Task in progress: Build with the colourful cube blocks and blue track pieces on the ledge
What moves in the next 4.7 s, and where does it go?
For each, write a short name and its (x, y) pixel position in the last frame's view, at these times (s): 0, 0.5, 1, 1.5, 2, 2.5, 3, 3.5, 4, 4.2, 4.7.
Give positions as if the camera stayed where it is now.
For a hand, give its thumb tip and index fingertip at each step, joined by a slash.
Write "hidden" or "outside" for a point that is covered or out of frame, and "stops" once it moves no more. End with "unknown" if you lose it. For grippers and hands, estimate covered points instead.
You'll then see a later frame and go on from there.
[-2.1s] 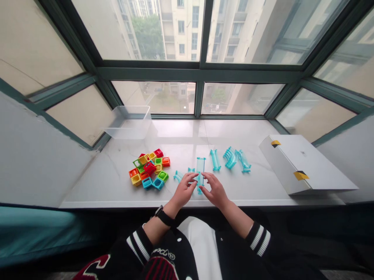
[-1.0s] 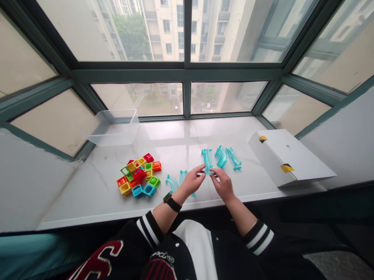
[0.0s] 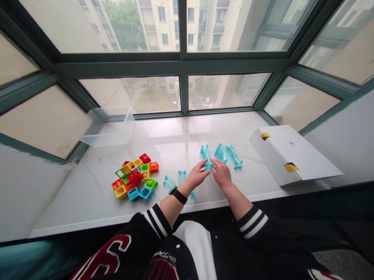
curved blue track piece: (192, 194) (192, 194) (192, 194) (192, 194) (192, 194) (192, 194) (192, 194) (190, 186) (196, 181) (195, 182) (193, 183)
left hand: (211, 171)/(208, 160) (211, 170)/(208, 160) (211, 171)/(208, 160) (209, 173)/(208, 161) (209, 174)/(208, 162) (209, 175)/(207, 162) (180, 180)/(183, 173) (182, 189)/(184, 181) stops
right hand: (213, 165)/(209, 159) (213, 164)/(209, 160) (213, 165)/(209, 160) (213, 167)/(210, 160) (214, 170)/(213, 161) (214, 171)/(213, 162) (205, 186)/(203, 178) (194, 195)/(191, 185) (202, 187)/(197, 179) (202, 187)/(198, 181) (194, 193)/(194, 188)

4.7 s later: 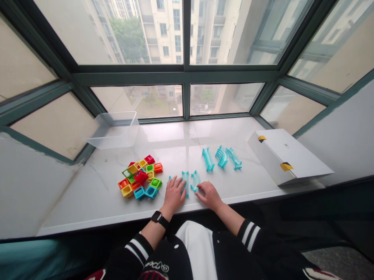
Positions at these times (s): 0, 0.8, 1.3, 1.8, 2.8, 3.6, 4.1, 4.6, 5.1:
curved blue track piece: (196, 181) (197, 180) (220, 166) (236, 150) (225, 152) stops
right hand: (197, 192)/(197, 188) (203, 191)/(200, 190) (223, 179)/(221, 178) (235, 162)/(233, 161) (227, 160)/(224, 158) stops

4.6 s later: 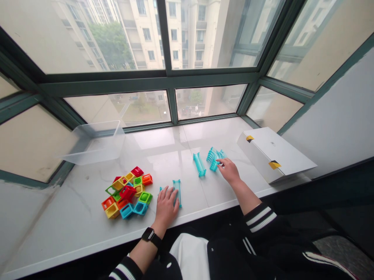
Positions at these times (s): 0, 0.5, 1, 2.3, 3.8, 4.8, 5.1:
straight blue track piece: (178, 193) (178, 193) (178, 193) (181, 193) (186, 190) (189, 180) (196, 166)
left hand: (176, 199)/(178, 190) (176, 198)/(178, 191) (176, 199)/(178, 190) (179, 202)/(180, 190) (182, 201)/(184, 195) (191, 194)/(192, 190) (199, 180)/(200, 175)
right hand: (219, 165)/(216, 162) (219, 165)/(215, 162) (219, 165)/(215, 162) (185, 208)/(182, 203) (196, 200)/(190, 199) (198, 194)/(193, 188) (206, 178)/(201, 173)

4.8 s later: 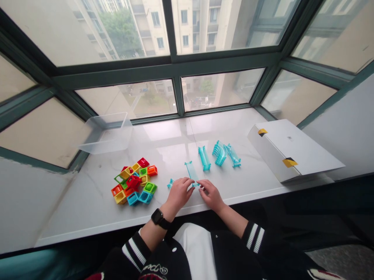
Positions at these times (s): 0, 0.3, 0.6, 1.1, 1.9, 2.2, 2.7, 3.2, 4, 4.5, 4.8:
straight blue track piece: (192, 173) (200, 160) (203, 155) stops
curved blue track piece: (171, 184) (171, 184) (171, 184) (171, 184) (171, 184) (171, 184) (171, 184) (171, 184) (171, 184) (172, 193) (175, 190)
left hand: (194, 187)/(195, 184) (202, 174)/(204, 169) (206, 167)/(207, 162) (206, 166)/(207, 161) (205, 166)/(207, 160) (205, 166)/(208, 161) (204, 166)/(207, 160) (199, 168)/(202, 161) (173, 197)/(173, 190) (171, 197)/(172, 191) (176, 197)/(175, 190)
right hand: (201, 189)/(196, 182) (210, 173)/(205, 168) (211, 170)/(207, 161) (209, 170)/(208, 160) (209, 171)/(208, 161) (210, 172)/(208, 161) (210, 173)/(210, 161) (213, 176)/(214, 164) (211, 182)/(207, 179) (195, 195)/(191, 189) (185, 204)/(180, 196)

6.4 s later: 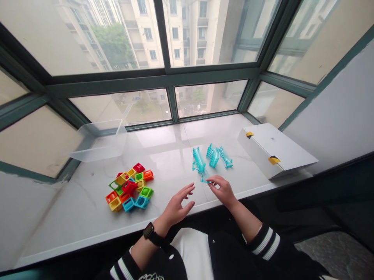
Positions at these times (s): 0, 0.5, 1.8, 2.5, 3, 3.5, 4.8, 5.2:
curved blue track piece: (200, 170) (219, 154) (214, 151) (215, 151) (215, 151) (217, 154) stops
cluster of colourful cube blocks: (129, 188) (129, 188) (129, 188) (129, 188) (129, 188) (129, 188) (132, 188) (140, 189)
green cube block: (147, 193) (147, 193) (147, 193) (147, 193) (147, 193) (147, 193) (147, 193) (155, 194)
left hand: (192, 202)/(196, 187) (214, 180)/(217, 167) (217, 167)/(216, 158) (217, 167)/(217, 158) (217, 167)/(216, 158) (213, 170)/(214, 161) (130, 185)/(119, 177) (136, 187)/(127, 178)
right hand: (209, 183)/(206, 181) (221, 166)/(217, 164) (219, 158)/(215, 156) (220, 159)/(216, 156) (220, 159)/(216, 156) (221, 161)/(221, 152) (219, 181)/(217, 179) (219, 181)/(217, 180)

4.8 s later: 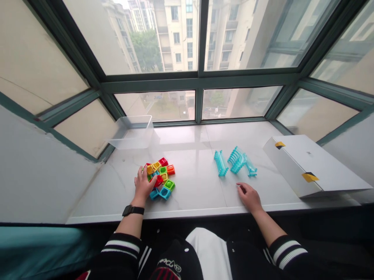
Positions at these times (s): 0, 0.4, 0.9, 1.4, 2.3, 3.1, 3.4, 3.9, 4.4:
cluster of colourful cube blocks: (157, 178) (163, 180) (185, 185) (188, 184) (187, 183) stops
green cube block: (169, 186) (176, 188) (198, 194) (202, 193) (204, 195) (208, 192) (210, 189) (217, 187) (223, 185)
left hand: (155, 175)/(147, 166) (160, 178)/(153, 168) (184, 181)/(176, 168) (186, 183)/(181, 169) (205, 202)/(206, 188) (204, 199)/(205, 189) (199, 194)/(203, 192) (194, 196)/(202, 193) (194, 195)/(201, 193)
right hand: (239, 188)/(237, 185) (239, 188)/(237, 186) (237, 189)/(235, 188) (209, 201)/(202, 191) (207, 200)/(202, 190) (212, 195)/(208, 191) (214, 192)/(213, 186) (216, 191)/(217, 180) (222, 189)/(224, 182)

